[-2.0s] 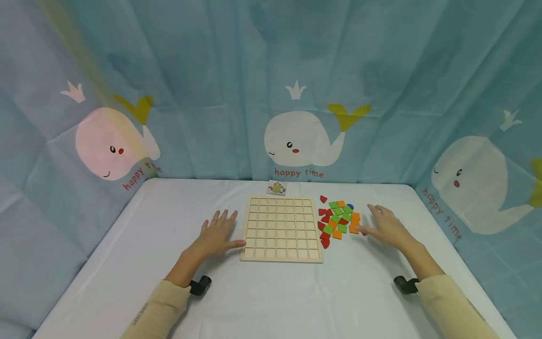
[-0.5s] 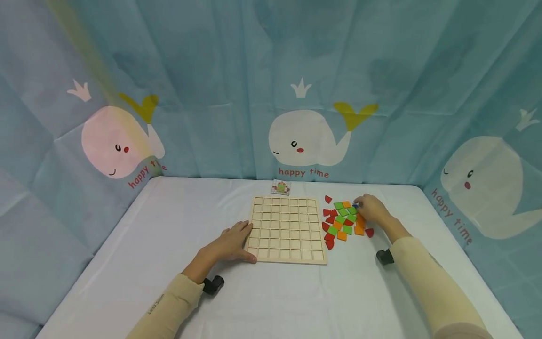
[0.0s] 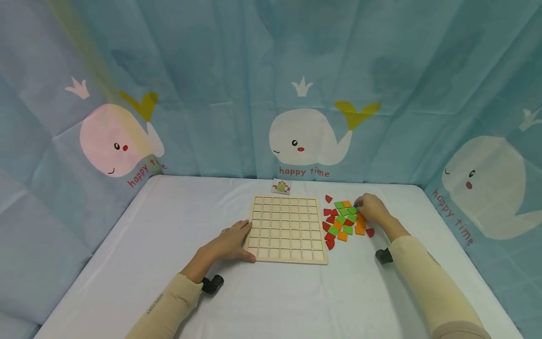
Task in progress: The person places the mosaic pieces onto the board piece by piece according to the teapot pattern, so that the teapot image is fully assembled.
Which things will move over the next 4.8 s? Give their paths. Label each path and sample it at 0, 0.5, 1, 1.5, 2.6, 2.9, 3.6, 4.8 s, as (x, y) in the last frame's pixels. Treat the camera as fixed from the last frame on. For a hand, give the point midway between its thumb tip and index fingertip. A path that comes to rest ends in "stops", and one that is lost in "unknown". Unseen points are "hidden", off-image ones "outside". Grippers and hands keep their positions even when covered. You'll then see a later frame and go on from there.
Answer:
blue semicircle mosaic piece: (357, 205) (342, 199) (318, 195) (296, 196) (284, 203) stops
right hand: (353, 208) (337, 201) (313, 196) (291, 196) (278, 203) (278, 203) (278, 203) (320, 197)

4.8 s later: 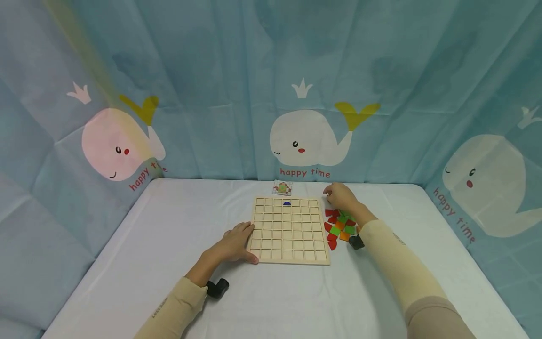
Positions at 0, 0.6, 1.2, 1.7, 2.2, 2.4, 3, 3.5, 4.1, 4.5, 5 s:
red quarter-circle mosaic piece: hidden (330, 198) (331, 200) (330, 200) (330, 200) (329, 200) (313, 197) (297, 197) (281, 202) (277, 207) (278, 210)
right hand: (321, 197) (324, 202) (325, 204) (325, 204) (326, 204) (324, 204) (307, 198) (291, 201) (275, 207) (270, 211) (271, 213)

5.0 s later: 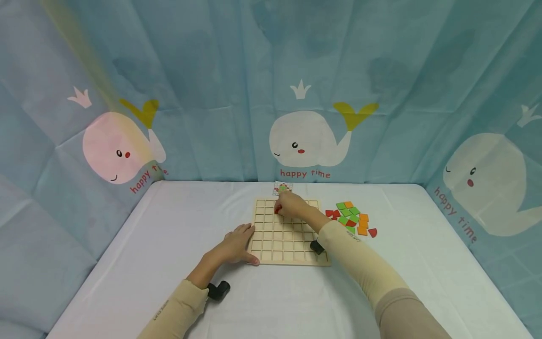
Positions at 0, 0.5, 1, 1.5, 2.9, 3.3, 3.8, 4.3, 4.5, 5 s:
orange square mosaic piece: (348, 204) (348, 204) hidden hidden (348, 202) (343, 199) (335, 198) (324, 198) (317, 199) (301, 202)
right hand: (272, 214) (280, 207) (309, 199) (334, 200) (344, 204) (339, 201) (330, 199) (318, 200) (312, 200) (295, 203)

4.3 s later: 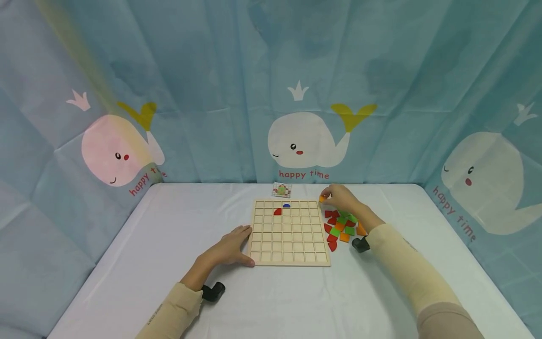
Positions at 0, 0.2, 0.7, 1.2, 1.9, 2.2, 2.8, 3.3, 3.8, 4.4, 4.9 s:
orange square mosaic piece: (323, 199) (316, 200) (300, 202) (289, 204) (286, 211) stops
right hand: (317, 201) (311, 201) (294, 204) (282, 208) (279, 212) (279, 213) (285, 211) (307, 214) (337, 221) (366, 234) (367, 236)

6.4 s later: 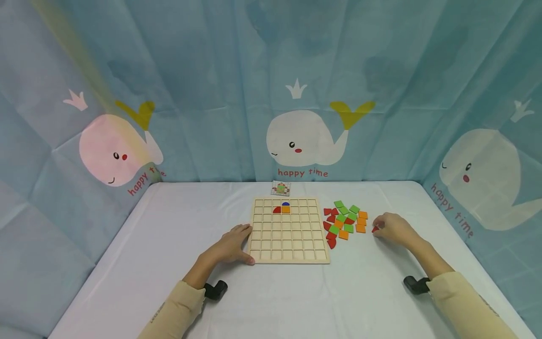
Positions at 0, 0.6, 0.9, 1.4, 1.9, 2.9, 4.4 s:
red quarter-circle mosaic piece: (375, 229) (372, 228) (362, 220) (338, 209) (316, 205) (294, 208) (295, 210)
right hand: (371, 233) (368, 231) (358, 224) (332, 212) (309, 208) (286, 211) (310, 202)

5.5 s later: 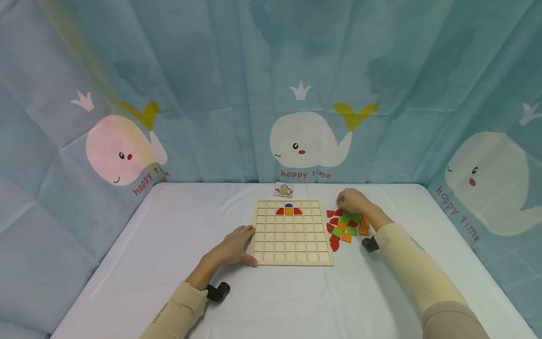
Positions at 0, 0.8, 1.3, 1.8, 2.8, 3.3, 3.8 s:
green square mosaic piece: (341, 206) (343, 205) (344, 205) (346, 204) (328, 200) (312, 203) (295, 208)
right hand: (333, 207) (339, 207) (339, 206) (342, 206) (323, 202) (306, 206) (289, 212)

